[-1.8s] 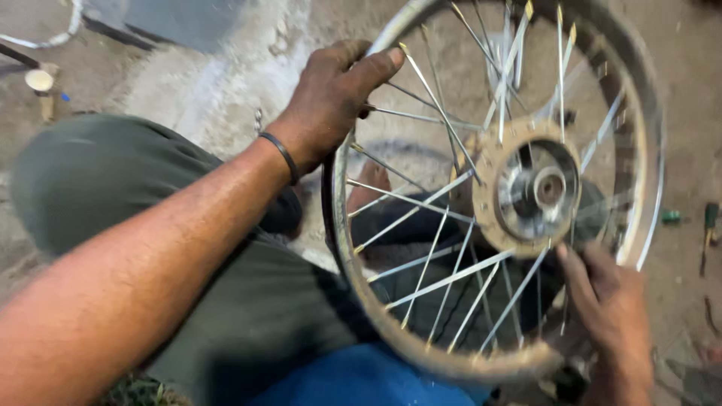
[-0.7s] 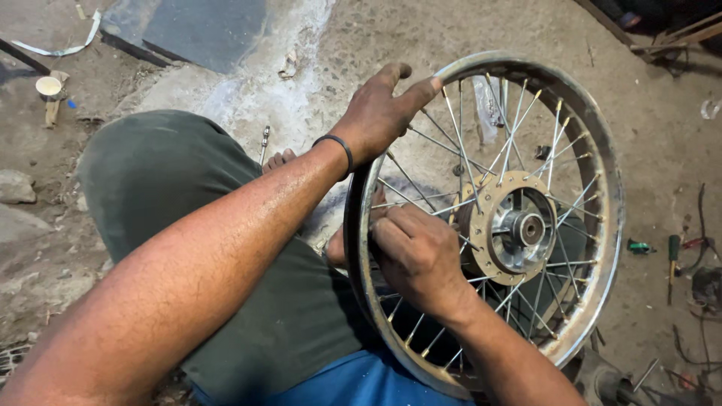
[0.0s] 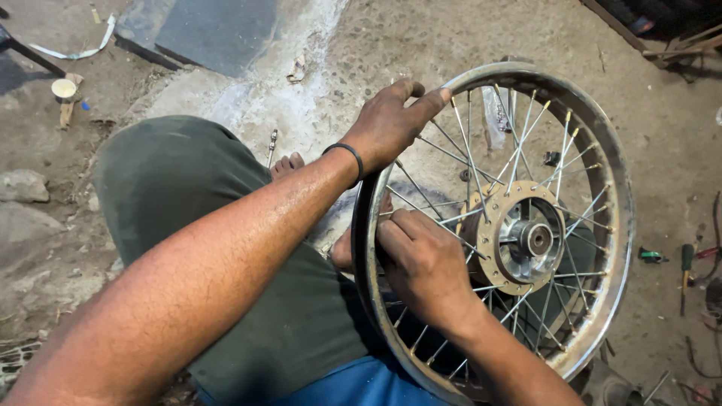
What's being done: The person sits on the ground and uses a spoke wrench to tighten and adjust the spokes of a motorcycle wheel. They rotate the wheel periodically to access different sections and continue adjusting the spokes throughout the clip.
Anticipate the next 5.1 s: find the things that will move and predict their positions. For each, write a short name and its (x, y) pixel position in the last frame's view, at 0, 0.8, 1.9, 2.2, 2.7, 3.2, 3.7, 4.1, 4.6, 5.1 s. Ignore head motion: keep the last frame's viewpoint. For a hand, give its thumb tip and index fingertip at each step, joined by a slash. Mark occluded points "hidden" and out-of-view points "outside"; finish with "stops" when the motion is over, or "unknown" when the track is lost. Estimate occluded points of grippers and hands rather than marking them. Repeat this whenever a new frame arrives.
flat metal spoke wrench: hidden hidden (433, 232) (428, 226) (405, 217) (434, 260) (413, 296) (402, 233) (407, 235) hidden
left hand: (447, 95)/(425, 107) (450, 94)/(427, 108) (445, 99)/(425, 109) (444, 98)/(422, 109) (448, 104)/(418, 108) (443, 105)/(418, 108) (440, 105)/(414, 110) (447, 113)/(413, 110) (448, 107)/(411, 107) (447, 113)/(412, 111)
right hand: (390, 254)/(391, 245) (393, 245)/(397, 240) (460, 216)/(465, 212) (470, 204)/(460, 201) (405, 197)/(405, 212) (419, 267)/(425, 258) (400, 276)/(398, 265) (400, 207)/(394, 217) (396, 238)/(396, 237) (423, 275)/(405, 239)

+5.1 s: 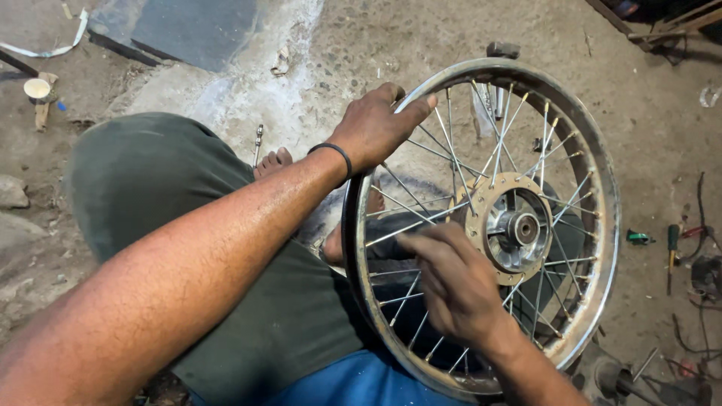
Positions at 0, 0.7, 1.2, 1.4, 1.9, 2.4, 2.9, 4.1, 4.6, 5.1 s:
flat metal spoke wrench: hidden hidden hidden hidden hidden hidden hidden hidden (427, 233) (436, 219)
right hand: (415, 267)/(395, 231) (374, 261)/(377, 251) (368, 253)/(382, 250) (371, 258)/(374, 244) (363, 254)/(383, 251) (376, 253)/(380, 242) (374, 255)/(377, 249) (367, 245)/(379, 242) (401, 234)/(401, 225) (450, 205)/(434, 209)

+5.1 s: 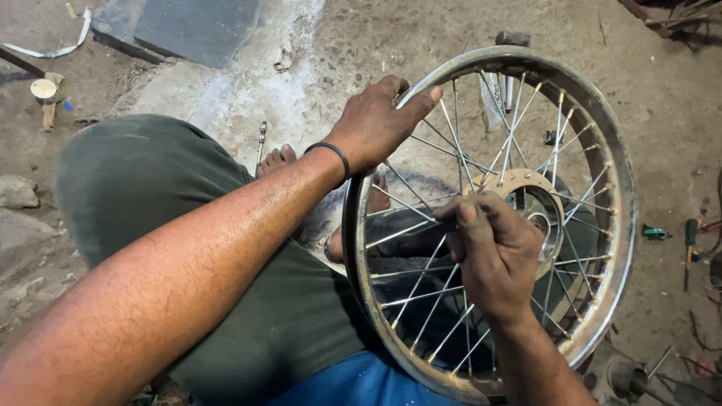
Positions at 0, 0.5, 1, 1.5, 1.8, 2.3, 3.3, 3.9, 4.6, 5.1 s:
flat metal spoke wrench: (442, 221) (393, 226) (401, 247) (389, 296) (424, 255) (388, 287) (394, 210) (398, 291) (388, 225) (399, 240)
left hand: (438, 94)/(405, 98) (440, 93)/(403, 92) (437, 100)/(399, 102) (431, 101)/(402, 112) (438, 101)/(404, 105) (434, 99)/(402, 104) (439, 103)/(403, 109) (441, 107)/(404, 111) (440, 108)/(399, 105) (437, 109)/(401, 113)
right hand: (457, 207)/(440, 210) (404, 208)/(393, 216) (407, 246)/(404, 232) (394, 304)/(386, 285) (409, 257)/(411, 247) (382, 277)/(379, 261) (389, 202)/(391, 208) (391, 295)/(384, 276) (384, 227)/(382, 226) (404, 237)/(397, 233)

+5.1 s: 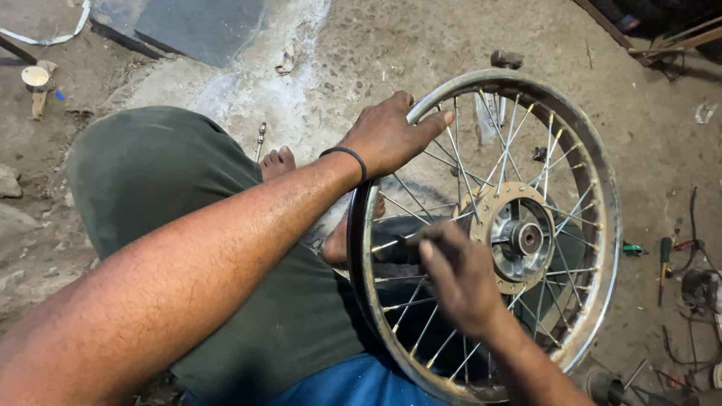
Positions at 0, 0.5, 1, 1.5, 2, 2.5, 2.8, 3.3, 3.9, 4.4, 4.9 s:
spoked motorcycle wheel: (495, 235) (499, 235) (497, 234) (502, 233) (503, 235) (505, 239) (502, 247) (519, 245) (516, 229) (518, 230) (511, 261)
flat metal spoke wrench: (411, 245) (395, 235) (420, 243) (398, 304) (390, 296) (381, 286) (384, 288) (389, 291) (481, 244) (390, 286) (486, 294)
left hand: (449, 121)/(411, 124) (450, 120)/(410, 124) (452, 120)/(411, 119) (448, 123)/(411, 122) (450, 128)/(412, 127) (444, 128)/(408, 127) (462, 143)/(435, 127) (454, 137)/(425, 130) (455, 121)/(422, 118) (451, 125)/(418, 118) (398, 210)/(383, 186)
right hand: (417, 242)/(408, 238) (394, 237)/(390, 237) (415, 247)/(403, 245) (390, 306)/(390, 288) (402, 305)/(388, 272) (388, 299)/(387, 272) (380, 285)/(368, 256) (394, 306)/(391, 275) (464, 245)/(464, 225) (397, 292)/(401, 279) (590, 272)/(599, 282)

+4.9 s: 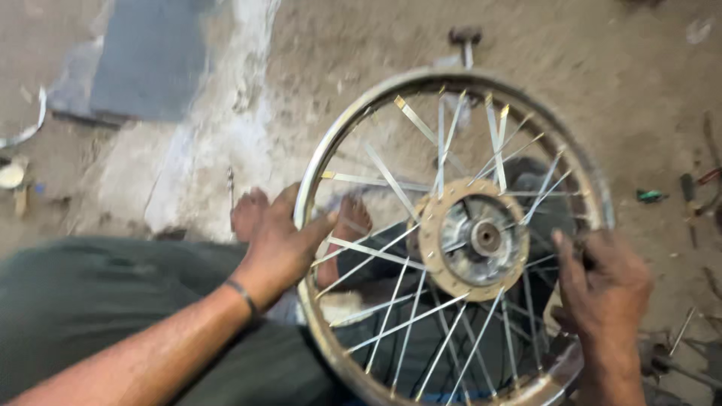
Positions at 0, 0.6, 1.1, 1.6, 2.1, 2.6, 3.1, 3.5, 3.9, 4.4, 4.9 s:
spoked motorcycle wheel: (463, 239) (453, 211) (440, 215) (441, 214) (441, 213) (440, 216) (442, 214) (441, 215) (441, 213) (444, 219) (440, 221)
flat metal spoke wrench: (436, 285) (557, 267) (313, 283) (318, 278) (386, 268) (354, 262) (344, 327) (334, 243) (338, 315) (338, 278) (337, 242)
left hand: (329, 213)/(315, 187) (350, 74)/(339, 62) (352, 73)/(344, 78) (353, 72)/(343, 77) (356, 78)/(340, 81) (360, 82)/(340, 88) (360, 89)/(342, 89) (359, 92)/(339, 90) (363, 94)/(340, 92) (361, 93)/(337, 85) (365, 100)/(338, 98)
right hand: (554, 231)/(567, 240) (530, 245)/(563, 264) (314, 284)/(311, 269) (313, 270)/(311, 259) (411, 225)/(400, 232) (364, 246)/(367, 248) (339, 330)/(336, 306) (345, 214)/(344, 227) (342, 331)/(346, 316) (330, 246)/(323, 248) (339, 217)/(340, 232)

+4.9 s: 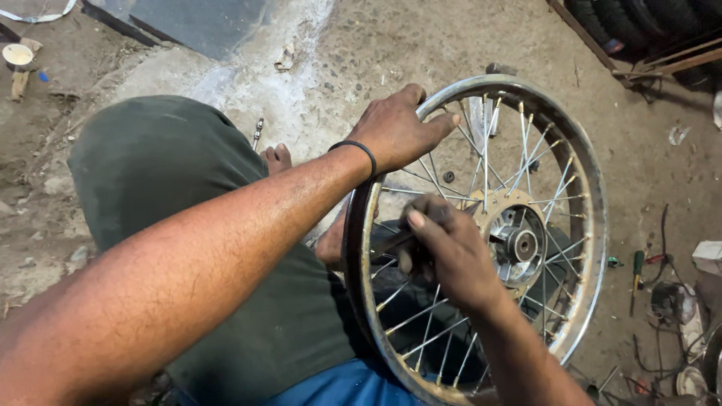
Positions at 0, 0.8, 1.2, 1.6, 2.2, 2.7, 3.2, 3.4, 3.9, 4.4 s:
flat metal spoke wrench: (399, 238) (397, 225) (402, 222) (402, 220) (388, 303) (397, 222) (403, 259) (401, 223) (391, 262) (392, 296)
right hand: (410, 215)/(402, 230) (405, 207)/(401, 228) (411, 195)/(401, 224) (397, 200)/(393, 244) (371, 305)/(379, 286) (396, 204)/(385, 222) (405, 255)/(408, 262) (392, 194)/(383, 222) (380, 271)/(393, 265) (375, 311)/(383, 298)

